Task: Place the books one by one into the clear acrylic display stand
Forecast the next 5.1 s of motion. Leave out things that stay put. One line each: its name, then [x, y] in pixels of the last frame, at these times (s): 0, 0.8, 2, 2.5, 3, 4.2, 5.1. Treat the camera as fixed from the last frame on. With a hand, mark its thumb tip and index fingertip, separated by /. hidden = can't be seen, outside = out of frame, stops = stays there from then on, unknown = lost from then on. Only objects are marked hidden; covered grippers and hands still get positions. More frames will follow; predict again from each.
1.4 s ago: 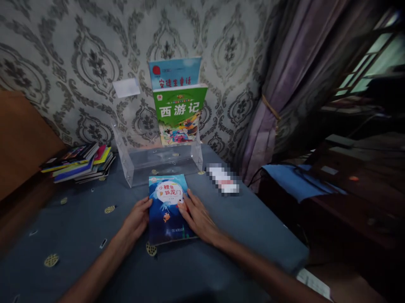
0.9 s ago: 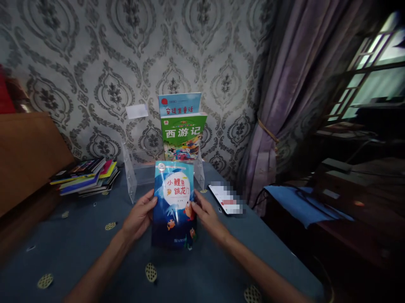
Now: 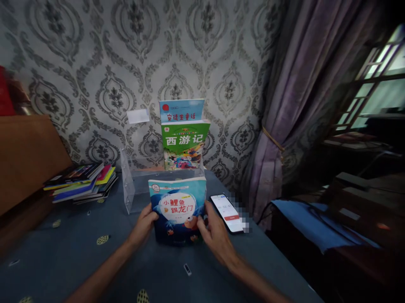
blue picture book with cartoon carp: [178, 210] [188, 129] hidden [181, 135] [184, 145] stops
left hand: [159, 216]/[165, 204] [165, 140]/[173, 129] unknown
right hand: [199, 214]/[196, 199] [201, 136]/[201, 129] unknown

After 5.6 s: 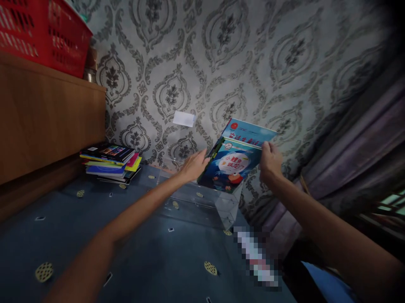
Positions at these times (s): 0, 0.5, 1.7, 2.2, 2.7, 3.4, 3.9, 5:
dark glossy military sports book: [109, 151] [109, 151] [111, 151] [109, 151] [110, 154] [132, 267] [186, 287] [185, 280]
left hand: [209, 158]/[210, 150] [217, 157]/[218, 150] [130, 154]/[126, 148] [125, 162]/[123, 154] [118, 169]/[117, 168] outside/[143, 300] outside outside

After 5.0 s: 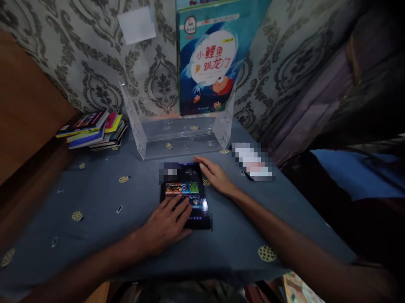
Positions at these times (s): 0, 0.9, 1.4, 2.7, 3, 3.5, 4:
dark glossy military sports book: [185, 195] [188, 188] [189, 193] [172, 179] [172, 176] [173, 176] [172, 180]
left hand: [191, 229]/[192, 208] [194, 217]/[203, 207] [198, 221]/[202, 210] [188, 191]/[185, 184] [188, 187]/[185, 184] [187, 186]/[184, 184] [174, 177]/[173, 175]
right hand: [199, 164]/[191, 157] [203, 162]/[195, 156] [201, 166]/[193, 160] [212, 176]/[203, 172] [216, 174]/[207, 168] [216, 179]/[206, 167] [206, 188]/[198, 185]

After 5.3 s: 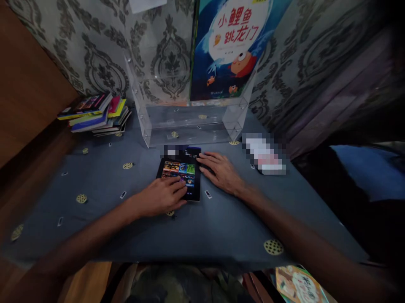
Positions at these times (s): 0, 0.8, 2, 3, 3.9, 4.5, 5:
left hand: [186, 200]/[186, 189] [187, 205]/[186, 190] [174, 164]/[173, 157] [163, 162]/[167, 157] [159, 163]/[164, 160] [160, 161]/[166, 159] [166, 162]/[172, 159]
right hand: [200, 167]/[195, 160] [193, 201]/[194, 167] [203, 200]/[195, 167] [184, 166]/[185, 148] [184, 164]/[185, 150] [186, 163]/[185, 150] [190, 158]/[187, 149]

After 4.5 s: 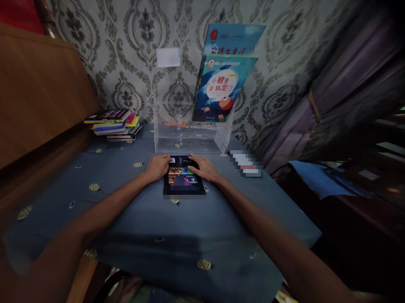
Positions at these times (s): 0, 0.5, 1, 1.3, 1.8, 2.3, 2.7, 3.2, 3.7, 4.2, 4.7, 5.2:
left hand: [167, 163]/[172, 162] [173, 163]/[177, 162] [185, 164]/[191, 161] [185, 164]/[192, 161] [185, 164]/[191, 162] [186, 166]/[193, 162] [190, 166]/[194, 161] [189, 168]/[195, 165] [193, 171]/[198, 169] [194, 173]/[201, 174] [194, 186]/[204, 186] [189, 192]/[204, 193]
right hand: [188, 167]/[187, 158] [192, 162]/[189, 156] [195, 162]/[190, 154] [196, 163]/[190, 154] [196, 163]/[190, 154] [197, 163]/[190, 154] [199, 162]/[191, 153] [200, 166]/[191, 157] [202, 164]/[193, 160] [202, 166]/[193, 162] [199, 168]/[193, 162] [197, 174]/[191, 166]

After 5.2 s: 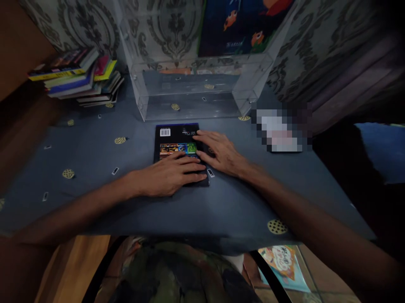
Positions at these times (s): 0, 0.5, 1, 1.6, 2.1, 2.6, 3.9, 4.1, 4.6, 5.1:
dark glossy military sports book: [180, 154] [178, 155] [176, 155] [176, 154] [176, 154] [179, 157] [194, 142] [187, 157] [186, 162] [188, 161]
left hand: [184, 180]/[205, 179] [175, 184]/[193, 185] [147, 189]/[164, 188] [143, 190]/[161, 185] [150, 159]/[164, 155] [153, 138]/[166, 132] [168, 168]/[168, 163] [163, 168]/[157, 160] [163, 137]/[169, 133] [166, 137]/[171, 131]
right hand: [198, 151]/[190, 139] [200, 174]/[192, 151] [189, 183]/[178, 164] [196, 210]/[185, 184] [207, 202]/[195, 180] [202, 192]/[190, 171] [223, 123]/[219, 126] [204, 132]/[209, 141] [192, 142]/[186, 137] [184, 147]/[179, 135]

